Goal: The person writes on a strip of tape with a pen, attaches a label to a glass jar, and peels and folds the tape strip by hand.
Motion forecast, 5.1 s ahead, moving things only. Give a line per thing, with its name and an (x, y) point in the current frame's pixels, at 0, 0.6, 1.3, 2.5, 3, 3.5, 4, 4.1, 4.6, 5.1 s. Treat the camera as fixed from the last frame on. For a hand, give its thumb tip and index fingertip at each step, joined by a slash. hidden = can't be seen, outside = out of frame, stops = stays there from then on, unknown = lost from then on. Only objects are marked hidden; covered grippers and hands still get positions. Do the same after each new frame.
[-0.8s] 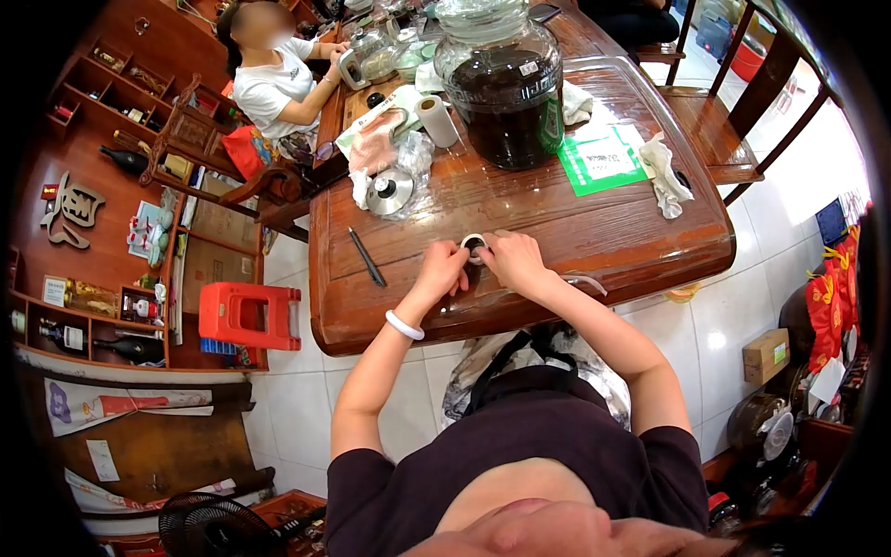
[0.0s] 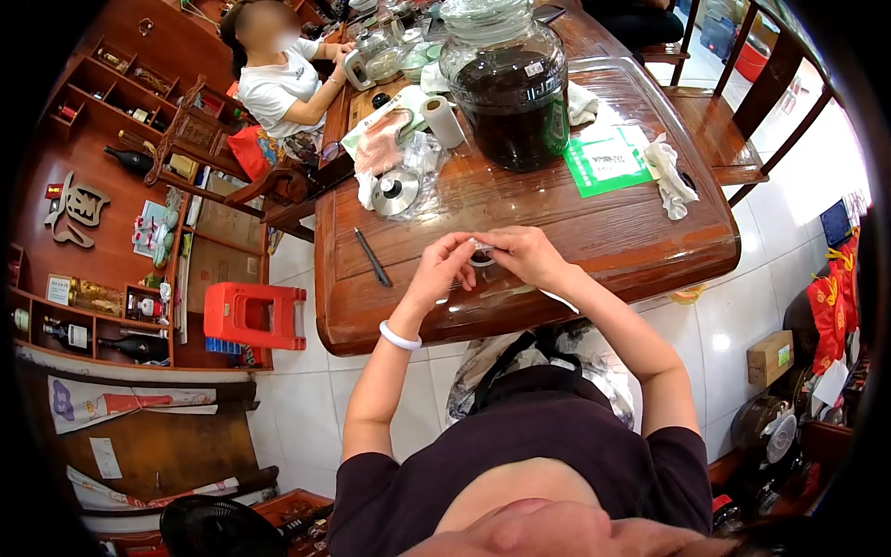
white tape roll with written strip: (480, 253) (489, 251) (470, 248) (475, 242) (504, 257) (499, 267) (509, 271) stops
left hand: (472, 245)/(477, 244) (454, 253)/(461, 262) (425, 226)/(432, 235) (429, 216)/(438, 222) (484, 240)/(482, 255) (482, 256)/(497, 268) (495, 268)/(505, 276) (498, 268)/(508, 277) (501, 268)/(511, 279) (505, 266)/(511, 279)
right hand: (493, 252)/(476, 233) (543, 249)/(538, 249) (543, 278)/(542, 286) (547, 271)/(540, 273) (550, 235)/(545, 217) (516, 265)/(524, 258) (522, 269)/(527, 269) (519, 272)/(526, 273) (518, 273)/(526, 276) (519, 271)/(523, 268)

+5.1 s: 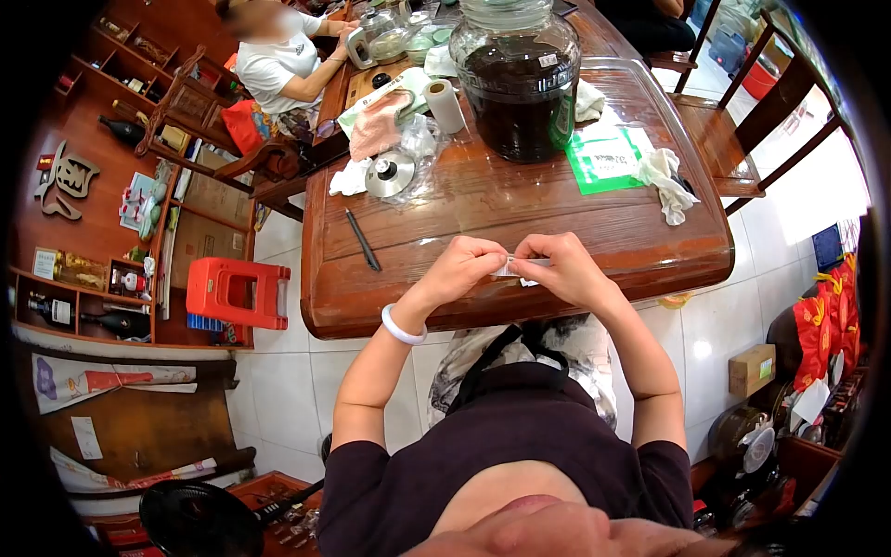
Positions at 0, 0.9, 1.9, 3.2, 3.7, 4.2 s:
right hand: (516, 264)/(520, 261) (523, 270)/(520, 255) (524, 274)/(526, 263) (532, 257)/(538, 256) (525, 262)/(537, 244) (525, 266)/(537, 261)

